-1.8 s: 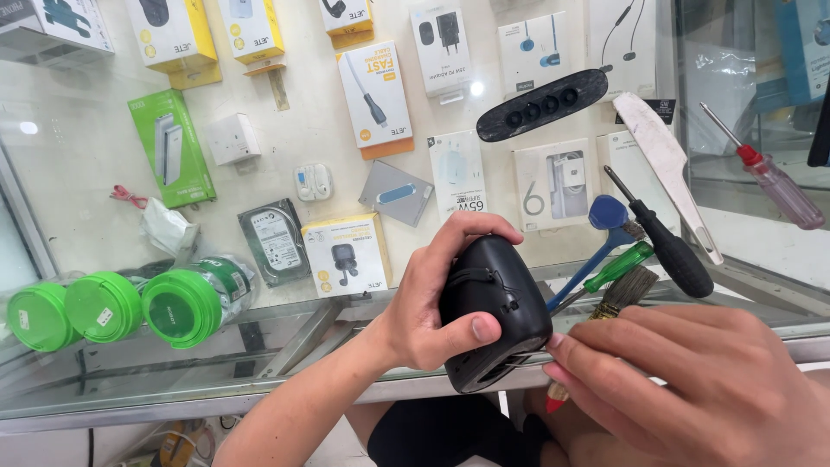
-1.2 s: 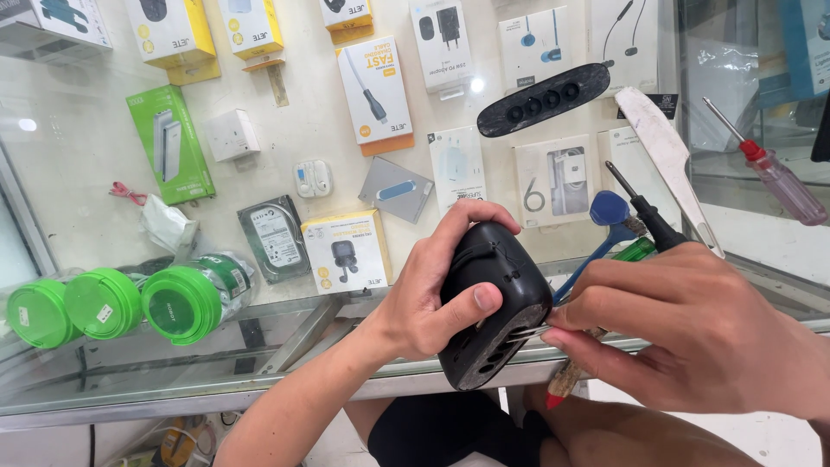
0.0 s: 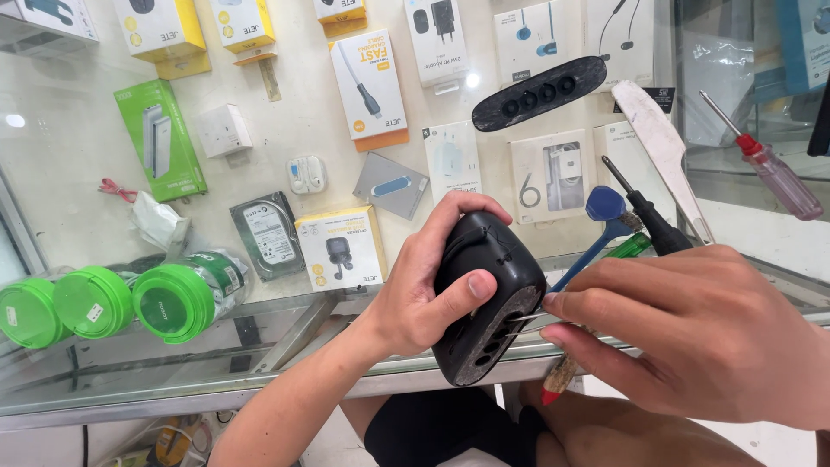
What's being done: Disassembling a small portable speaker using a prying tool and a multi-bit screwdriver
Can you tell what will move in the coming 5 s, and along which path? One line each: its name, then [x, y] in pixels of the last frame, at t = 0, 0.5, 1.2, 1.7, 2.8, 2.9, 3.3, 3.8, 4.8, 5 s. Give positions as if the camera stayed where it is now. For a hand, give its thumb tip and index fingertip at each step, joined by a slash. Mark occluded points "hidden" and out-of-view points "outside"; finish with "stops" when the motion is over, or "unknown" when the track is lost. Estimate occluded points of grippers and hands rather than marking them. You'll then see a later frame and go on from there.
black portable speaker: [489, 298] [481, 299] [479, 302] [478, 302] [475, 310] [476, 310] [476, 312] [476, 321] [465, 282] [470, 285]
curved metal tweezers: [581, 322] [586, 284] [581, 285] [579, 292] [559, 304] [559, 304] [565, 313] [569, 329] [664, 159] [664, 159]
left hand: [489, 275]/[503, 225] [482, 247]/[501, 219] [475, 249]/[498, 223] [479, 251]/[499, 225] [481, 246]/[501, 236] [481, 247]/[501, 237] [480, 250]/[507, 240] [480, 256]/[513, 250] [443, 247]/[480, 193] [451, 249]/[487, 195]
right hand: [556, 330]/[567, 314] [559, 302]/[570, 294] [554, 304]/[574, 290] [551, 306]/[571, 295] [539, 314]/[570, 303] [540, 313]/[572, 303] [546, 327]/[571, 310] [549, 344]/[565, 319] [634, 178]/[643, 150] [601, 207]/[623, 183]

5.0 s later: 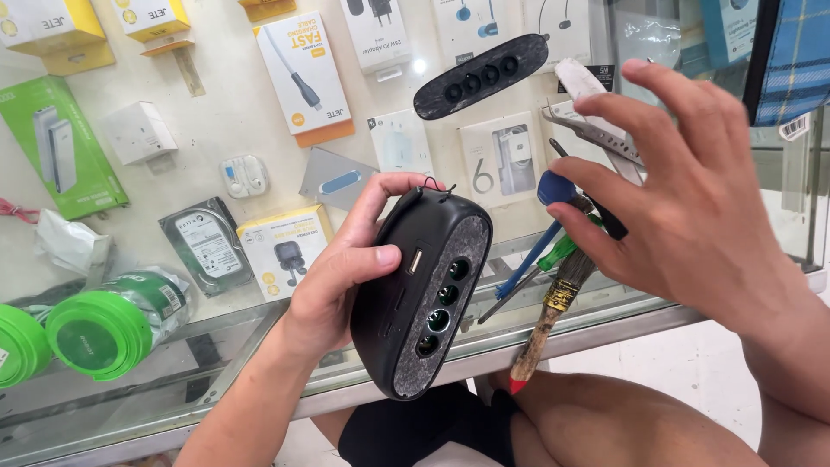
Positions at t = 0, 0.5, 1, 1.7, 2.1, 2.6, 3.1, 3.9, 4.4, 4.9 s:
black portable speaker: [420, 292] [423, 298] [427, 302] [434, 313] [439, 321] [441, 333] [443, 332] [439, 318] [431, 315] [427, 332]
blue plastic prying pick: [555, 187] [555, 271] [552, 293] [565, 331] [537, 344] [483, 341] [473, 331] [474, 318] [462, 304] [462, 318]
left hand: [395, 257]/[432, 192] [398, 259]/[439, 197] [403, 266]/[440, 199] [409, 274]/[454, 215] [418, 278]/[465, 233] [433, 285]/[475, 253] [433, 280]/[474, 255] [435, 268]/[467, 246] [438, 257]/[475, 245] [441, 271]/[475, 256]
right hand: [548, 196]/[567, 170] [552, 283]/[567, 268] [563, 310]/[570, 303] [572, 351]/[545, 332] [556, 340]/[517, 339] [503, 345]/[477, 339] [497, 353]/[475, 333] [493, 394]/[467, 329] [491, 324]/[458, 303] [493, 320]/[457, 311]

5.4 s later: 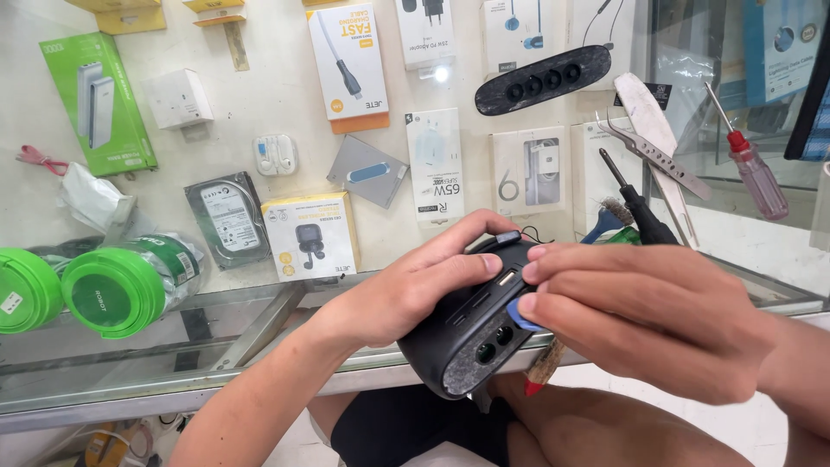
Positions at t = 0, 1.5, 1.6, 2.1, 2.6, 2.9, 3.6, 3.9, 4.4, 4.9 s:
blue plastic prying pick: [524, 313] hidden [502, 297] [520, 299] [537, 316] [539, 317] [546, 318] [534, 306] [531, 296] [552, 281]
left hand: [496, 260]/[516, 253] [484, 254]/[504, 247] [481, 250]/[503, 244] [487, 252]/[510, 248] [498, 270]/[515, 254] [500, 275]/[514, 256] [502, 277]/[514, 259] [496, 272]/[511, 261] [495, 268]/[513, 257] [493, 265]/[512, 257]
right hand: [552, 318]/[543, 304] [548, 290]/[519, 288] [543, 292]/[519, 287] [542, 293]/[530, 283] [555, 302]/[544, 298] [559, 306]/[547, 301] [566, 313]/[553, 303] [557, 305]/[545, 294] [568, 299]/[549, 291] [586, 279]/[562, 273]

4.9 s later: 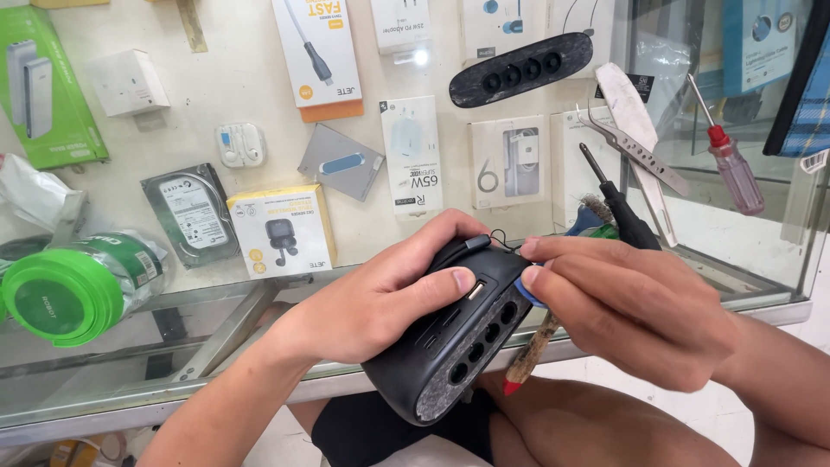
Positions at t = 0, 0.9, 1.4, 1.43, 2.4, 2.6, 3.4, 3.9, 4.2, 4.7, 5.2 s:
black portable speaker: [446, 332] [446, 335] [443, 336] [443, 337] [450, 348] [449, 350] [448, 347] [441, 344] [436, 339] [422, 343] [420, 348]
blue plastic prying pick: [529, 289] [518, 290] [515, 314] [516, 317] [496, 363] [497, 364] [490, 362] [450, 386] [417, 386] [410, 377] [403, 368]
left hand: [467, 272]/[488, 260] [469, 268]/[489, 261] [473, 277]/[492, 265] [473, 279]/[492, 267] [477, 293]/[494, 279] [477, 296]/[492, 281] [477, 295]/[491, 281] [472, 286]/[484, 285] [467, 275]/[480, 284] [459, 274]/[480, 286] [457, 275]/[474, 290]
right hand: [564, 287]/[540, 280] [550, 297]/[523, 285] [539, 292]/[516, 302] [534, 294]/[517, 302] [485, 386]/[497, 357] [499, 385]/[499, 359] [478, 411]/[484, 365] [453, 402]/[443, 381] [421, 400]/[418, 387] [441, 371]/[403, 374] [427, 366]/[403, 369]

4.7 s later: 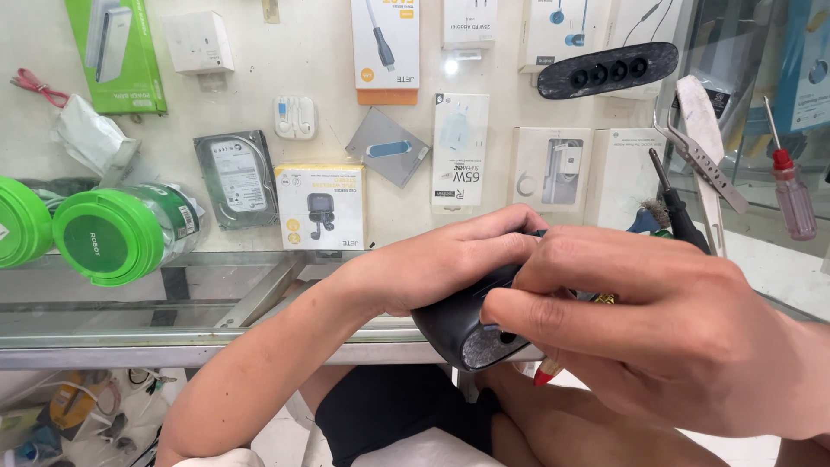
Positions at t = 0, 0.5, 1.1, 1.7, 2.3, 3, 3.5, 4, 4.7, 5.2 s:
black portable speaker: [490, 309] [488, 313] [503, 303] [498, 303] [572, 265] [561, 202] [564, 195] [573, 205] [583, 224] [576, 238]
blue plastic prying pick: [494, 329] [492, 318] [526, 314] [574, 324] [789, 134] [725, 152] [714, 150] [726, 149] stops
left hand: [539, 246]/[551, 262] [537, 246]/[544, 266] [546, 243]/[547, 261] [546, 236]/[555, 243] [506, 377]/[588, 164] [523, 251]/[582, 139] [537, 243]/[566, 156] [561, 256]/[584, 165] [564, 258]/[584, 197] [566, 357]/[542, 142]
right hand: [545, 315]/[503, 317] [523, 314]/[498, 315] [538, 326]/[539, 305] [639, 283]/[600, 285] [824, 131]/outside [698, 126]/[735, 136] [713, 112]/[740, 154] [720, 114]/[752, 116] [781, 216]/[807, 211] outside

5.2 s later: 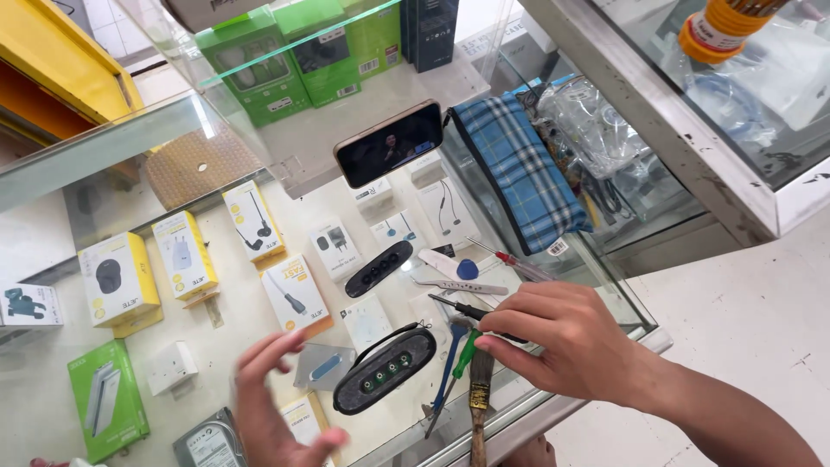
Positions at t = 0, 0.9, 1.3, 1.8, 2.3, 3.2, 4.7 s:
orange screwdriver bit holder: [721, 26] [721, 26] [735, 20] [360, 243] [339, 230] [341, 229] [353, 247]
orange and black screwdriver handle: hidden outside [568, 81] [369, 205] [347, 205] [421, 210] [424, 261]
left hand: [333, 452]/[300, 343] [279, 336]/[283, 332] [308, 335]/[304, 327] [315, 315]/[300, 303] [373, 242]/[329, 208] [365, 241]/[335, 204] [367, 253]/[352, 229]
right hand: [477, 342]/[486, 336] outside outside [363, 248]/[351, 207] [337, 213]/[322, 205] [388, 206]/[381, 202] [393, 246]/[383, 246]

